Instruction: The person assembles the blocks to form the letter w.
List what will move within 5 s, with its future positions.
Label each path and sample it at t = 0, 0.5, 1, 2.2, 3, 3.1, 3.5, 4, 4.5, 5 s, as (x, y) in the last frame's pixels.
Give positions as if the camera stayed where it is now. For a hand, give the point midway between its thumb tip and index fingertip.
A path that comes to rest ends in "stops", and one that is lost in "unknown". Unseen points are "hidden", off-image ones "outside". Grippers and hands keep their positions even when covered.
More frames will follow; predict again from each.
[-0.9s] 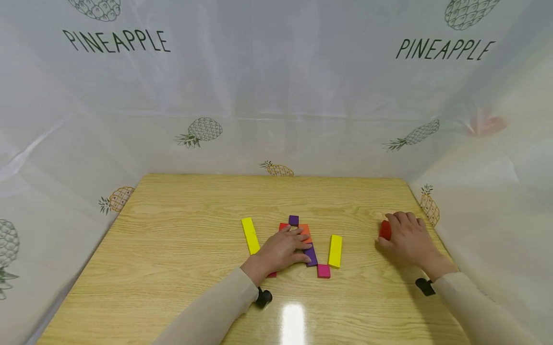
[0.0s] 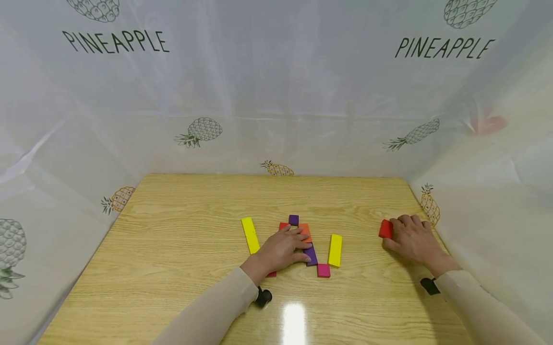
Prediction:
red rectangular block: (386, 229) (384, 229) (373, 225) (338, 219) (338, 220) (338, 220) (339, 220) (337, 224) stops
right hand: (394, 234) (393, 234) (381, 231) (344, 223) (344, 223) (344, 223) (343, 224) (344, 226) stops

